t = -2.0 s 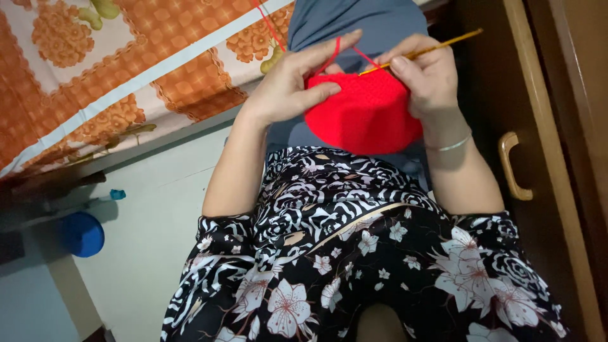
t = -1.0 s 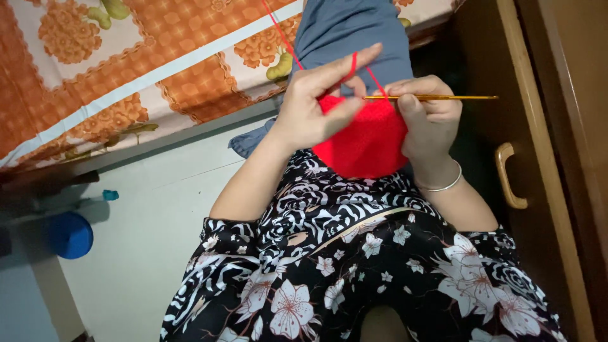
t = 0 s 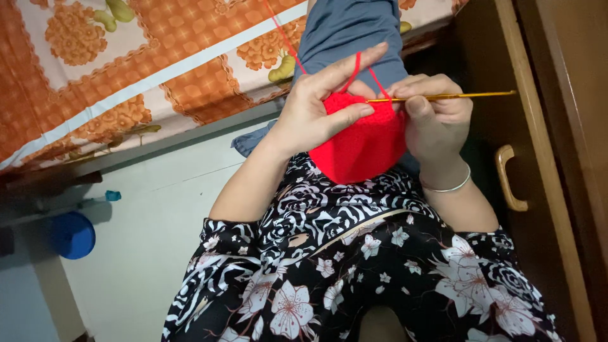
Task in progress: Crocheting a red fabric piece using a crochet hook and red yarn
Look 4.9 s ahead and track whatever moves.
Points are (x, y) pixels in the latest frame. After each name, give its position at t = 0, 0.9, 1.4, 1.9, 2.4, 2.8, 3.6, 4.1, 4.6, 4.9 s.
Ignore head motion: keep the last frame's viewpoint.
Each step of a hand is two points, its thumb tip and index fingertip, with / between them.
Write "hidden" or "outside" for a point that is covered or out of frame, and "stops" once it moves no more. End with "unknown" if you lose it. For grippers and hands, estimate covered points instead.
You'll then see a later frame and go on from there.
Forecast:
red crocheted fabric piece: (359, 144) (351, 139) (344, 141) (347, 141) (363, 137) (373, 134) (358, 140) (369, 132) (382, 107) (364, 126)
gold crochet hook: (441, 96) (440, 96) (440, 87) (454, 95) (464, 115) (446, 142) (463, 132) (456, 91) (431, 73) (435, 91)
red yarn strand: (358, 63) (361, 62) (362, 59) (365, 60) (371, 64) (369, 65) (353, 56) (366, 63) (364, 78) (355, 58)
left hand: (368, 114)/(377, 55) (356, 115)/(385, 53) (350, 115)/(382, 56) (357, 115)/(383, 54) (364, 113)/(390, 53) (378, 102)/(388, 47) (371, 97)/(381, 48) (378, 100)/(388, 55) (383, 88)/(384, 68) (381, 98)/(377, 46)
right hand: (410, 101)/(405, 97) (413, 104)/(406, 101) (414, 97)/(410, 94) (406, 102)/(410, 100) (409, 108)/(414, 103) (395, 103)/(396, 103) (420, 111)/(422, 110) (422, 88)/(420, 81) (431, 70)/(415, 61) (411, 89)/(406, 81)

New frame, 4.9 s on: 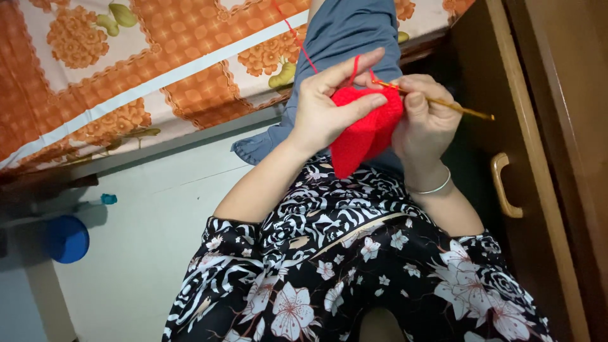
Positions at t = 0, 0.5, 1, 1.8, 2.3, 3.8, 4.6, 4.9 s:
red crocheted fabric piece: (364, 131) (359, 138) (348, 137) (359, 134) (384, 125) (371, 113) (374, 117) (378, 123)
gold crochet hook: (433, 99) (457, 113) (467, 102) (440, 107) (403, 74) (417, 77) (447, 93) (447, 96)
red yarn strand: (356, 66) (356, 64) (363, 75) (364, 73) (325, 56) (361, 60) (363, 66) (375, 58)
left hand: (380, 105)/(377, 54) (372, 107)/(381, 65) (360, 114)/(386, 84) (368, 93)/(381, 76) (338, 69)/(345, 55) (366, 72)/(375, 60) (369, 90)/(387, 68) (381, 109)/(387, 55)
right hand: (409, 96)/(404, 88) (411, 106)/(409, 99) (425, 108)/(418, 102) (388, 120)/(382, 97) (411, 117)/(411, 100) (383, 75)/(381, 69) (412, 95)/(416, 88) (413, 94)/(420, 86)

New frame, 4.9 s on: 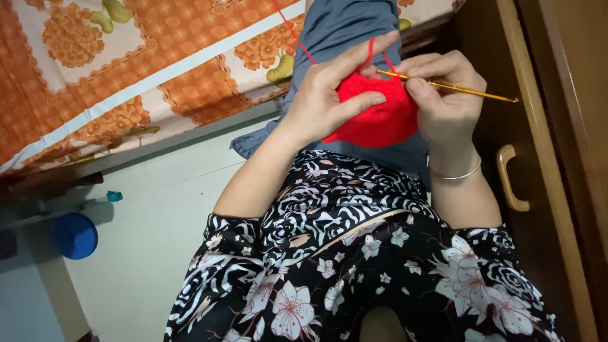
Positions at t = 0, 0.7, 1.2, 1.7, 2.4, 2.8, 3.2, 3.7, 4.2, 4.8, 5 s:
red crocheted fabric piece: (376, 116) (358, 135) (338, 128) (340, 127) (343, 126) (342, 127) (345, 124) (349, 126) (347, 123) (369, 104) (374, 104)
gold crochet hook: (447, 86) (476, 112) (441, 59) (466, 67) (460, 59) (474, 68) (473, 65) (456, 55) (474, 62) (457, 106) (451, 116)
red yarn strand: (371, 49) (401, 95) (372, 39) (382, 43) (382, 40) (378, 41) (377, 41) (378, 42) (373, 39) (375, 32) (362, 32)
left hand: (379, 102)/(383, 45) (361, 152)/(407, 93) (354, 92)/(388, 42) (361, 96)/(397, 40) (365, 94)/(399, 40) (361, 89)/(394, 40) (363, 89)/(393, 38) (364, 95)/(395, 42) (362, 92)/(390, 33) (376, 75)/(384, 20) (384, 75)/(380, 17)
right hand: (412, 85)/(419, 77) (437, 122)/(443, 125) (417, 70)/(414, 63) (418, 84)/(424, 77) (428, 74)/(426, 68) (420, 81)/(429, 76) (423, 80)/(431, 74) (432, 69)/(428, 63) (421, 80)/(429, 75) (400, 79)/(411, 74) (404, 79)/(412, 75)

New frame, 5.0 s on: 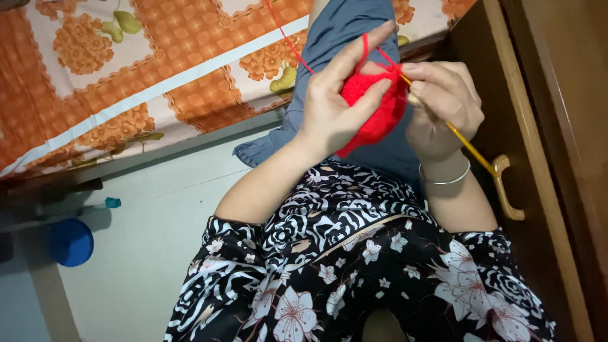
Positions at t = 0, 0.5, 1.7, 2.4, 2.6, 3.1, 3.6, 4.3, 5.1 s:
red crocheted fabric piece: (376, 114) (375, 131) (385, 101) (382, 113) (376, 115) (374, 128) (357, 136) (366, 127) (378, 124)
gold crochet hook: (450, 126) (447, 142) (441, 70) (433, 71) (442, 80) (445, 97) (472, 102) (437, 77) (440, 80)
red yarn strand: (366, 46) (370, 55) (368, 74) (371, 81) (356, 69) (362, 54) (362, 58) (374, 54) (361, 63)
left hand: (385, 86)/(383, 32) (390, 94)/(396, 44) (387, 89)/(388, 60) (384, 99)/(390, 72) (375, 95)/(379, 61) (381, 102)/(380, 41) (368, 111)/(383, 53) (375, 105)/(393, 47) (366, 86)/(374, 51)
right hand: (406, 90)/(413, 87) (403, 103)/(411, 105) (433, 68)/(422, 56) (428, 72)/(416, 65) (427, 81)/(418, 75) (410, 95)/(404, 87) (421, 101)/(422, 100) (421, 83)/(414, 76) (390, 93)/(388, 84)

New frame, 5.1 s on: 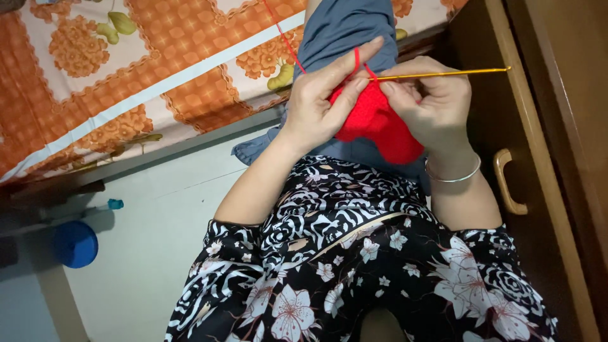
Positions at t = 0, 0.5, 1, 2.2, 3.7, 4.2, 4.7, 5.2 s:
gold crochet hook: (439, 74) (396, 50) (375, 61) (378, 65) (379, 66) (383, 65) (384, 61) (380, 61)
red yarn strand: (357, 59) (327, 61) (328, 66) (328, 69) (334, 71) (337, 69) (337, 68) (332, 64)
left hand: (363, 82)/(370, 46) (344, 77)/(345, 45) (335, 78)/(338, 58) (335, 78)/(340, 63) (337, 79)/(343, 66) (340, 78)/(346, 65) (341, 76)/(347, 63) (338, 74)/(343, 60)
right hand: (389, 88)/(386, 79) (404, 122)/(401, 105) (355, 133)/(353, 103) (365, 148)/(361, 137) (416, 90)/(420, 72) (418, 85)/(417, 79) (420, 74)/(419, 68) (386, 107)/(394, 79)

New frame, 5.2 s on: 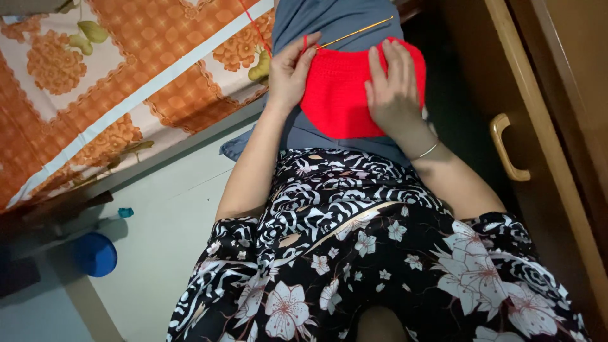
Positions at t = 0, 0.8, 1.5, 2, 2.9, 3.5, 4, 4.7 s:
red crocheted fabric piece: (359, 91) (361, 92) (365, 117) (344, 144) (330, 124) (328, 126) (328, 125) (333, 120)
gold crochet hook: (355, 32) (357, 38) (440, 77) (416, 98) (405, 58) (424, 56) (432, 61) (419, 41)
red yarn strand: (305, 43) (308, 40) (371, 73) (331, 93) (311, 54) (312, 55) (314, 56) (316, 46)
left hand: (312, 53)/(316, 37) (315, 50)/(319, 34) (354, 85)/(376, 61) (336, 119)/(355, 84) (325, 99)/(329, 45) (327, 99)/(332, 45) (325, 94)/(331, 45) (330, 89)/(337, 37)
right hand: (369, 82)/(372, 50) (344, 119)/(337, 92) (383, 84)/(373, 76) (370, 101)/(364, 106) (368, 74)/(362, 70) (370, 80)/(369, 73) (367, 79)/(369, 76) (377, 61)/(374, 59)

